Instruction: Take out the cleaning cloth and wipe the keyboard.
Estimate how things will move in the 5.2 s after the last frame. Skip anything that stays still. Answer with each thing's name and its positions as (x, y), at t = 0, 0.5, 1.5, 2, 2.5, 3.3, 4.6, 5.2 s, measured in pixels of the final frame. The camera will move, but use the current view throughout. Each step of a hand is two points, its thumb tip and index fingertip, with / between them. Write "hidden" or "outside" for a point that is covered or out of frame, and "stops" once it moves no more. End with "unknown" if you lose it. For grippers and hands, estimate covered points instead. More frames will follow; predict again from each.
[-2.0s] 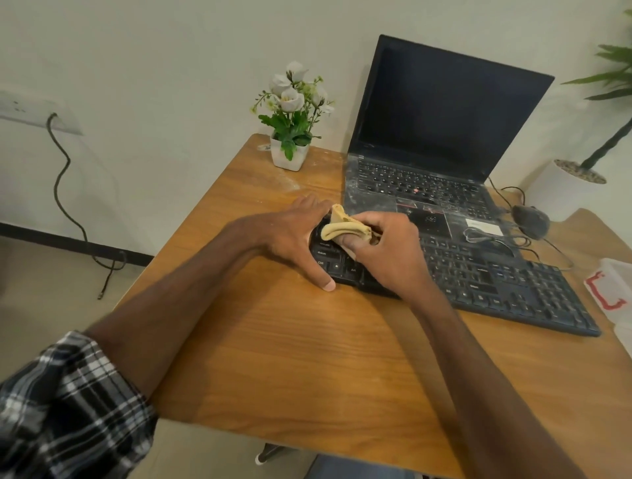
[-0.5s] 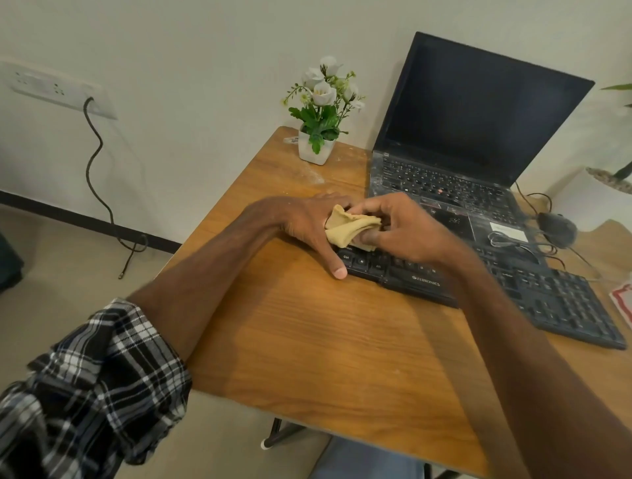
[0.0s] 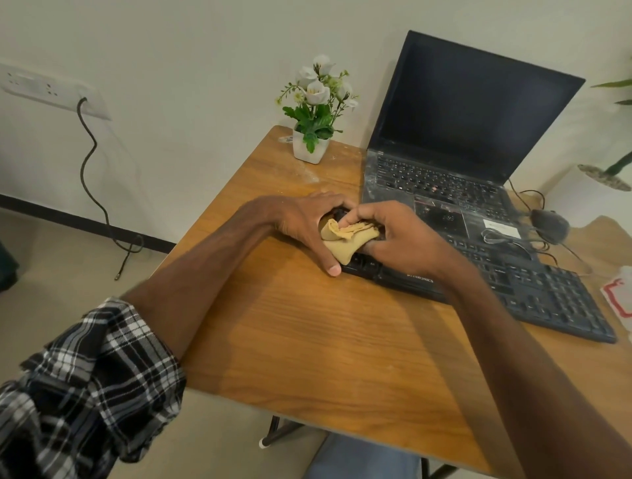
yellow cleaning cloth: (347, 239) (342, 247) (378, 271) (350, 259) (434, 283) (458, 291) (441, 286) (480, 293)
right hand: (358, 247)/(337, 227) (343, 256)/(342, 259) (405, 280)/(365, 274) (373, 259)/(335, 250) (452, 281)/(422, 279) (476, 294)/(449, 288) (459, 290)/(434, 279) (504, 299)/(474, 285)

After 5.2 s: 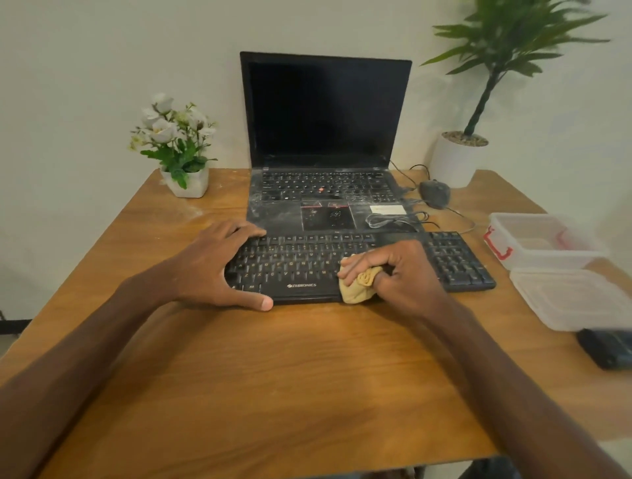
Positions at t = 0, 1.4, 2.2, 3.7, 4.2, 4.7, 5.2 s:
yellow cleaning cloth: (358, 282) (398, 280) (418, 281) (435, 287) (427, 290) (451, 267) (462, 284)
left hand: (268, 304)/(267, 231) (342, 305)/(343, 228) (342, 303)/(341, 227) (345, 303)/(346, 228) (400, 298)/(393, 229) stops
right hand: (383, 280)/(348, 277) (413, 277)/(388, 267) (440, 285)/(406, 274) (458, 306)/(433, 267) (448, 305)/(426, 263) (466, 279)/(453, 277) (473, 291)/(453, 270)

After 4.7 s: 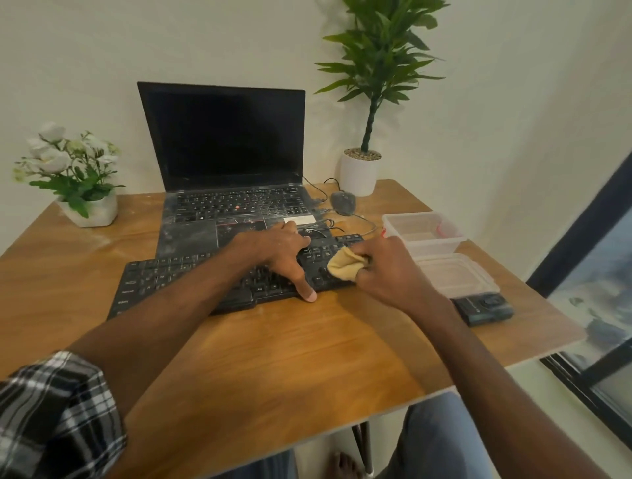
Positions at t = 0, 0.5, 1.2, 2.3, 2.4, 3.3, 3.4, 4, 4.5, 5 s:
yellow cleaning cloth: (347, 264) (359, 278) (367, 269) (371, 257) (366, 269) (354, 272) (318, 280) (224, 302) (182, 313) (113, 298)
left hand: (310, 298)/(307, 239) (312, 297)/(306, 240) (314, 298)/(306, 242) (312, 295)/(307, 240) (312, 296)/(307, 240) (187, 326)/(175, 252) (187, 326)/(176, 253) (139, 258)/(161, 266) (109, 234)/(158, 247) (77, 226)/(128, 237)
right hand: (359, 273)/(349, 272) (367, 282)/(350, 267) (375, 277)/(357, 262) (384, 273)/(375, 261) (377, 281)/(373, 271) (367, 292)/(365, 269) (331, 300)/(328, 275) (236, 320)/(231, 292) (196, 326)/(186, 290) (136, 311)/(121, 301)

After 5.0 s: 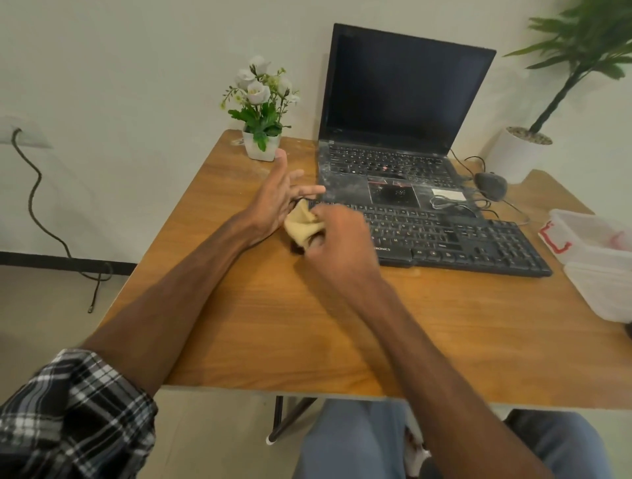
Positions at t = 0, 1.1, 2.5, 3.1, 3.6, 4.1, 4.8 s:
yellow cleaning cloth: (303, 224) (386, 224) (477, 221) (477, 249) (513, 239) (514, 233) (523, 294)
left hand: (283, 154)/(301, 174) (318, 257)/(318, 196) (401, 265)/(387, 203) (450, 266)/(433, 211) (456, 267)/(438, 222) stops
right hand: (319, 240)/(308, 228) (401, 213)/(372, 215) (489, 210)/(470, 212) (509, 246)/(482, 247) (543, 234)/(522, 236) (544, 239)/(515, 227) (561, 304)/(545, 283)

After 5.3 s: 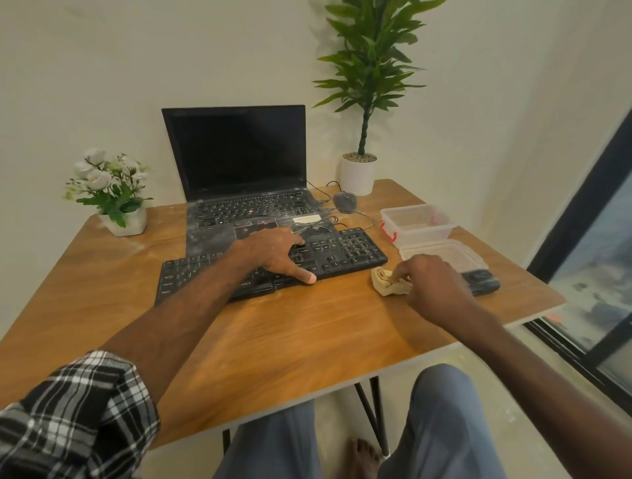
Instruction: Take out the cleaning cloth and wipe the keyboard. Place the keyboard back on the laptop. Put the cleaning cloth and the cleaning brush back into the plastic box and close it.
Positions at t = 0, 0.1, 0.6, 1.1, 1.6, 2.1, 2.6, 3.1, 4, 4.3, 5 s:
yellow cleaning cloth: (389, 282) (384, 281) (388, 290) (388, 290) (388, 290) (388, 290) (388, 290) (388, 290) (378, 276) (355, 265) (354, 268)
black external keyboard: (276, 266) (276, 266) (272, 264) (274, 263) (264, 209) (250, 187) (249, 200) stops
left hand: (316, 278)/(303, 238) (317, 276)/(300, 237) (243, 295)/(181, 262) (229, 298)/(162, 266) (203, 233)/(151, 213) (200, 210)/(175, 203) (202, 229)/(175, 210) (231, 236)/(207, 207) (353, 303)/(345, 282) (371, 275)/(356, 255) (339, 272)/(339, 249)
right hand: (407, 291)/(392, 272) (393, 281)/(379, 269) (360, 261)/(349, 253) (341, 277)/(363, 249) (339, 218)/(358, 193) (305, 192)/(324, 174) (303, 205)/(323, 187) (334, 221)/(332, 213) (376, 279)/(378, 273) (375, 243)/(361, 256) (376, 268)/(373, 261)

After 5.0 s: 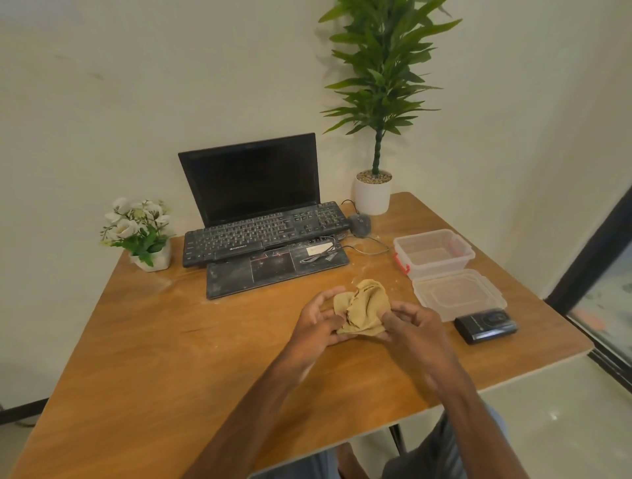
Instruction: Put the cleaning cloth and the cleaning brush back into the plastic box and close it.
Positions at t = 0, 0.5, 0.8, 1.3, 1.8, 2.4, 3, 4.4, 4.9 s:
yellow cleaning cloth: (362, 308) (359, 313) (353, 313) (353, 317) (350, 317) (350, 315) (354, 329) (444, 218) (422, 238)
left hand: (346, 317)/(346, 292) (347, 314)/(345, 284) (332, 314)/(350, 287) (355, 311)/(357, 268) (340, 287)/(348, 286) (330, 286)/(328, 284) (344, 290)/(351, 302) (405, 264)/(409, 240) (397, 270)/(406, 257)
right hand: (382, 314)/(380, 304) (374, 330)/(371, 307) (370, 313)/(378, 287) (365, 313)/(365, 294) (363, 300)/(362, 291) (380, 300)/(386, 297) (351, 306)/(354, 299) (458, 206)/(459, 211) (438, 227)/(441, 225)

